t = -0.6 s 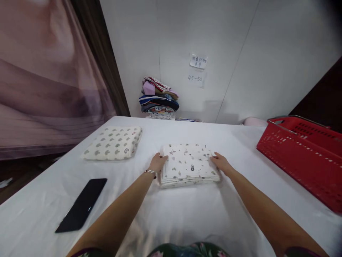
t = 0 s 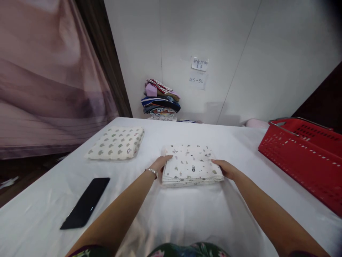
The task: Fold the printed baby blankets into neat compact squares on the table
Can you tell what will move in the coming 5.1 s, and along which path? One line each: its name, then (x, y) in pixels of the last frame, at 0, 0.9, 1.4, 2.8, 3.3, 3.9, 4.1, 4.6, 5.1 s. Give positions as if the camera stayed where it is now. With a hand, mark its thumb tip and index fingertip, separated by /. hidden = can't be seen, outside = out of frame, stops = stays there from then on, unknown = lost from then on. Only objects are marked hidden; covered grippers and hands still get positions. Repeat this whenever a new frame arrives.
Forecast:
white blanket with small scattered prints: (191, 165) (190, 176) (189, 183) (192, 182) (189, 191) (205, 187) (212, 187) (221, 204) (221, 205)
right hand: (211, 161)/(208, 164) (224, 184)/(223, 184) (207, 163)/(206, 161) (197, 162)/(195, 160) (194, 177)/(190, 173) (206, 194)/(202, 165) (211, 188)/(209, 162) (226, 187)/(218, 164) (225, 187)/(210, 180)

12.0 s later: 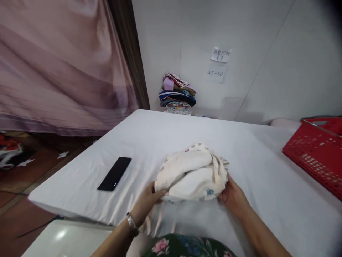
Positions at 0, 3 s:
cream blanket with gray mushroom print: (191, 174) (215, 163)
left hand: (166, 187)/(163, 180) (191, 141)/(193, 137)
right hand: (224, 175)/(216, 174) (291, 175)/(286, 167)

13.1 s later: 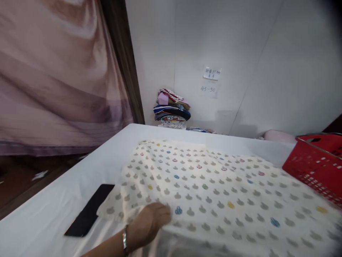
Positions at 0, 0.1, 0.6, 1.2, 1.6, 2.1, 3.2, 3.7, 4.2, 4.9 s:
cream blanket with gray mushroom print: (222, 194) (218, 199) (209, 191) (205, 181) (208, 188) (220, 194) (222, 198) (222, 197) (224, 195) (230, 207)
left hand: (162, 220)/(172, 220) (162, 237)/(175, 231) (136, 168)/(133, 165) (143, 150)/(140, 150) (172, 204)/(173, 200) (178, 193)/(175, 185) (175, 186)/(178, 184) (181, 195)/(183, 185) (172, 190)/(179, 184) (131, 168)/(135, 162)

